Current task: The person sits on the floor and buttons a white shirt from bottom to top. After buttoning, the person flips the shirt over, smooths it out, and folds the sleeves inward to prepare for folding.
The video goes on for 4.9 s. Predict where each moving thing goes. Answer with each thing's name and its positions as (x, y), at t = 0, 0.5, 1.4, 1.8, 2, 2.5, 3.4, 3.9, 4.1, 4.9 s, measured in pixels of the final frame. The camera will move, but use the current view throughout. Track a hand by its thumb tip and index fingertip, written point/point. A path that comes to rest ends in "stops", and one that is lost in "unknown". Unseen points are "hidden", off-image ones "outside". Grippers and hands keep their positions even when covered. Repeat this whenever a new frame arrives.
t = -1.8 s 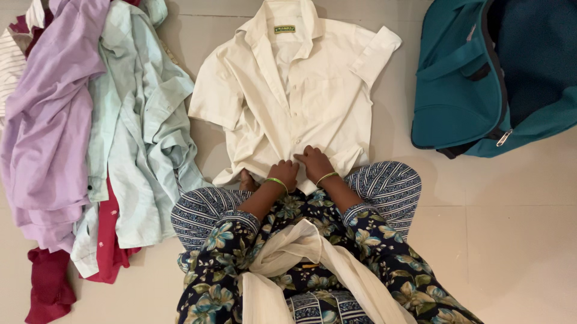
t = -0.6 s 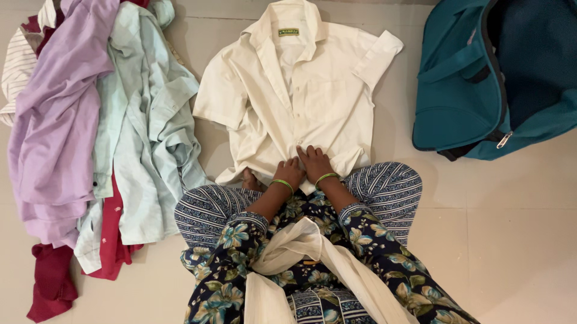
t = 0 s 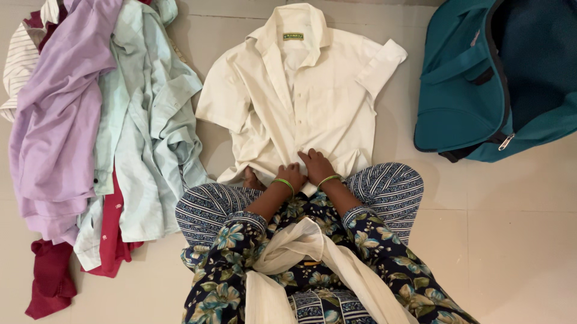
left hand: (302, 182)/(304, 180) (303, 197)/(304, 195) (302, 202)/(302, 198) (305, 203)/(304, 200) (304, 203)/(304, 200) (300, 197)/(303, 193) (302, 146)/(304, 139) (303, 143)/(299, 140) (302, 144)/(299, 136) (301, 142)/(297, 141)
right hand: (308, 172)/(299, 152) (303, 163)/(292, 149) (304, 143)/(308, 140) (302, 142)/(307, 140) (303, 142)/(307, 140) (305, 142)/(309, 139) (309, 142)/(312, 141) (306, 145)/(308, 143) (305, 145)/(307, 143) (308, 145)/(314, 132)

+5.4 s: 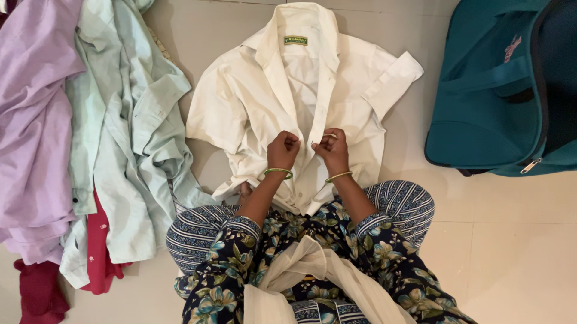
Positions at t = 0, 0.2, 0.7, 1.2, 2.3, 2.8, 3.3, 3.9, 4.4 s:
right hand: (313, 145)/(325, 132) (311, 146)/(320, 135) (309, 147)/(317, 135) (308, 148)/(317, 135) (306, 150)/(315, 136) (306, 152)/(313, 137) stops

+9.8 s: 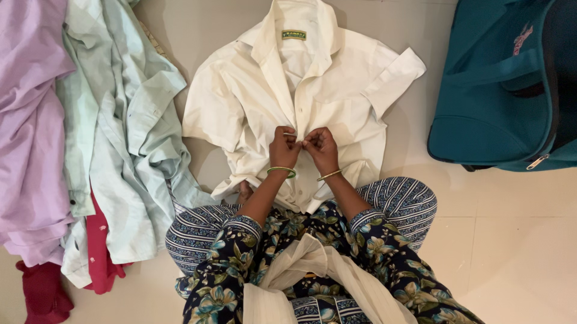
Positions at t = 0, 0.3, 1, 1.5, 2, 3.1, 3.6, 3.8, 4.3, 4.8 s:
white short-sleeved shirt: (301, 106) (301, 106) (300, 106) (300, 109) (300, 117) stops
left hand: (301, 142)/(291, 132) (302, 142)/(290, 133) (301, 144)/(292, 127) (301, 156)/(287, 119) (309, 164)/(300, 125) (286, 131)/(285, 125) (296, 134)/(292, 127) stops

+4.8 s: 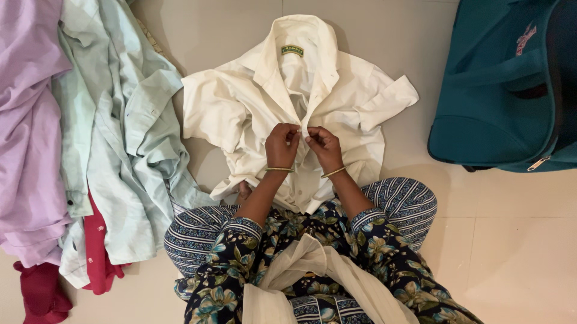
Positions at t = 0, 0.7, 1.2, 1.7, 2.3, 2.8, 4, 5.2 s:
white short-sleeved shirt: (300, 118) (303, 114) (299, 117) (297, 122) (297, 117) (298, 117) (298, 120) (296, 132)
left hand: (299, 133)/(297, 128) (301, 131)/(299, 125) (301, 127)/(297, 127) (298, 132)/(294, 133) (299, 129)/(286, 123) (298, 130)/(284, 121) (306, 142)/(281, 108) (299, 128)/(295, 125)
right hand: (306, 138)/(304, 132) (307, 130)/(307, 127) (305, 133)/(307, 129) (303, 138)/(306, 132) (300, 137)/(303, 131) (302, 136)/(305, 133) (310, 123)/(314, 114) (302, 133)/(301, 127)

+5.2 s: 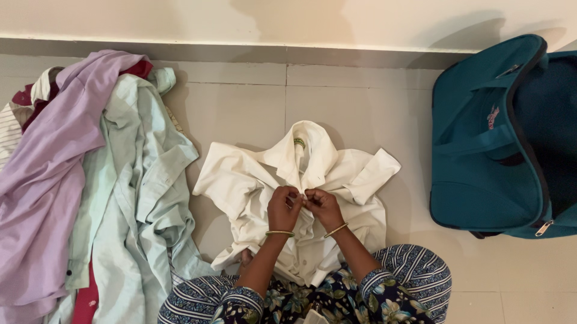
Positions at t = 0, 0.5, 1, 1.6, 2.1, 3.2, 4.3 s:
right hand: (305, 201)/(304, 195) (308, 197)/(307, 195) (314, 193)/(314, 191) (309, 197)/(309, 193) (309, 197)/(308, 192) (310, 197)/(310, 194) (302, 202)/(305, 197)

